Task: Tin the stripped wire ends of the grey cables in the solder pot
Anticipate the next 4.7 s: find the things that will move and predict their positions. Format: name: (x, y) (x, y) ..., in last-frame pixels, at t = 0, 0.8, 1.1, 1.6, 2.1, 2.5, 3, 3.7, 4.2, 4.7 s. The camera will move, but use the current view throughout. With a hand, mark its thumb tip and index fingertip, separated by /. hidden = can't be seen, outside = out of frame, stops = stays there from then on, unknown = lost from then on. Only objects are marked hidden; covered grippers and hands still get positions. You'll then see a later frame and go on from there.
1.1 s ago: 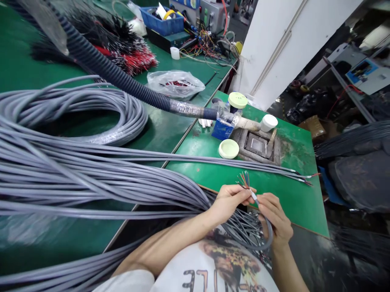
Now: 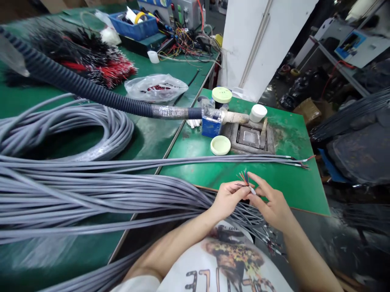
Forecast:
grey cable with stripped wire ends: (255, 193) (256, 180) (268, 192) (267, 180) (267, 181) (269, 180) (273, 188) (256, 183) (256, 180) (267, 179)
left hand: (250, 188)/(252, 191) (245, 172)/(244, 174) (247, 176)/(248, 172) (241, 179)/(244, 177) stops
right hand: (252, 195)/(250, 174) (249, 179)/(247, 172) (257, 152)/(257, 154) (258, 135)/(259, 137) (257, 136)/(257, 137) (258, 136)/(260, 139) (259, 150)/(261, 156) (226, 141)/(227, 146) (229, 138)/(229, 141) (256, 135)/(256, 136)

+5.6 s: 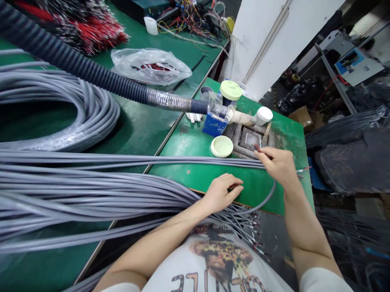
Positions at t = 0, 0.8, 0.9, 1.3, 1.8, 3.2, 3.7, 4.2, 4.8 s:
grey cable with stripped wire ends: (270, 195) (279, 217) (280, 219) (294, 246) (287, 244) hidden hidden hidden hidden
grey cable with stripped wire ends: (256, 165) (256, 165) (256, 165) (256, 165) (256, 165) (242, 185) (278, 204) (269, 218) (286, 218)
left hand: (242, 187)/(244, 186) (242, 188)/(244, 186) (242, 188)/(244, 186) (245, 187)/(247, 185) (264, 195)/(264, 191) (277, 184)/(273, 181) (264, 208)/(265, 205) unknown
right hand: (257, 153)/(256, 156) (264, 175)/(263, 190) (265, 176)/(264, 192) (301, 216)/(296, 226) (303, 233)/(290, 245) (282, 202)/(266, 197) (283, 219)/(274, 214) (268, 223)/(259, 217) (274, 215)/(267, 215)

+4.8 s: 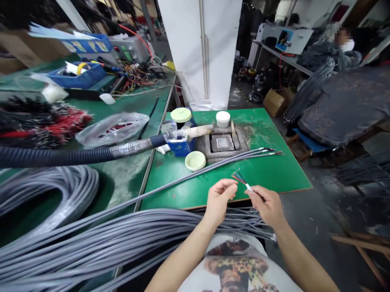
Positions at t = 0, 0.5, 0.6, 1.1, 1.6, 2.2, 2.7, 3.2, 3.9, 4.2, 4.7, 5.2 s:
grey cable with stripped wire ends: (252, 191) (248, 193) (247, 193) (243, 192) (242, 191) (262, 217) (247, 195) (234, 190) (235, 188) (234, 188) (245, 173) (244, 172)
left hand: (236, 186)/(237, 185) (237, 181)/(237, 179) (237, 180)/(236, 180) (235, 182)/(233, 181) (232, 179)/(231, 179) unknown
right hand: (249, 194)/(246, 197) (245, 196)/(242, 194) (244, 196)/(242, 195) (240, 195)/(239, 193) (239, 194)/(238, 193) (240, 202)/(237, 199) (236, 196)/(233, 190) (215, 187)/(215, 183) (197, 155)/(200, 157) (196, 155)/(199, 157) (225, 137)/(228, 139) (224, 139)/(227, 140)

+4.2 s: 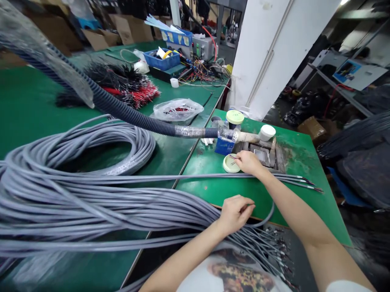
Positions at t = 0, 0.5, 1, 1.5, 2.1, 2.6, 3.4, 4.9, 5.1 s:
grey cable with stripped wire ends: (272, 211) (282, 200) (281, 198) (274, 202) (282, 197) (283, 195) (280, 213) (264, 225) (265, 225)
left hand: (253, 207)/(255, 205) (253, 203)/(254, 204) (253, 203)/(254, 204) (253, 203)/(255, 204) (253, 202)/(254, 201) (253, 202)/(254, 201) (254, 189)/(254, 184) (264, 209)/(264, 213) (264, 212)/(262, 212)
right hand: (236, 160)/(237, 162) (267, 153)/(267, 155) (265, 154)/(266, 156) (239, 158)/(241, 161) (250, 152)/(252, 154) (264, 153)/(266, 154) (262, 178)/(264, 184) (271, 185)/(270, 189) (258, 192)/(261, 197)

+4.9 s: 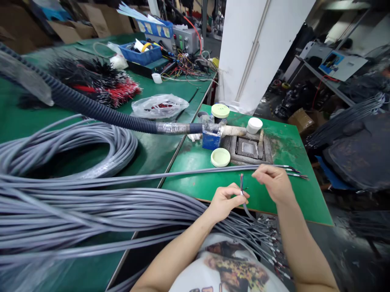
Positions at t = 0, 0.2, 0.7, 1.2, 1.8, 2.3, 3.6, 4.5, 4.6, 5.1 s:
grey cable with stripped wire ends: (248, 213) (249, 213) (243, 209) (240, 205) (240, 206) (241, 205) (282, 178) (284, 181) (289, 178) (276, 174)
left hand: (247, 198)/(248, 201) (248, 201)/(247, 201) (238, 191)/(240, 193) (232, 185)/(234, 188) (239, 194)/(237, 196) (238, 192)/(237, 194) (256, 257)/(260, 251) (249, 209)/(250, 208) stops
right hand: (253, 174)/(253, 178) (242, 182)/(244, 187) (247, 183)/(245, 183) (242, 191)/(232, 186) (236, 177)/(239, 181) (232, 174)/(234, 178) (236, 146)/(235, 144) (242, 142)/(241, 140) (251, 140)/(250, 138) (258, 139)/(258, 139)

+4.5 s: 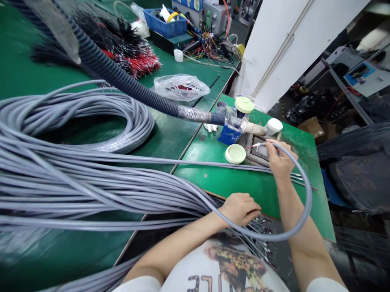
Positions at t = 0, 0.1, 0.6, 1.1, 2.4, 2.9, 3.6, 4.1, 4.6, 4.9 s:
grey cable with stripped wire ends: (309, 195) (314, 193) (291, 183) (306, 193) (270, 206) (275, 200) (286, 205) (280, 194) (280, 193) (286, 195)
left hand: (261, 214)/(261, 213) (261, 214)/(261, 213) (261, 214)/(261, 214) (267, 277)/(277, 279) (261, 194)/(257, 195) (261, 192)/(257, 193) (258, 190)/(258, 191) stops
right hand: (267, 145)/(265, 143) (277, 144)/(274, 142) (279, 143)/(278, 143) (288, 156)/(288, 150) (263, 207)/(267, 186) (262, 192)/(259, 193) (275, 162)/(276, 167) (268, 151)/(271, 154) (268, 149)/(271, 154) (275, 151)/(276, 156)

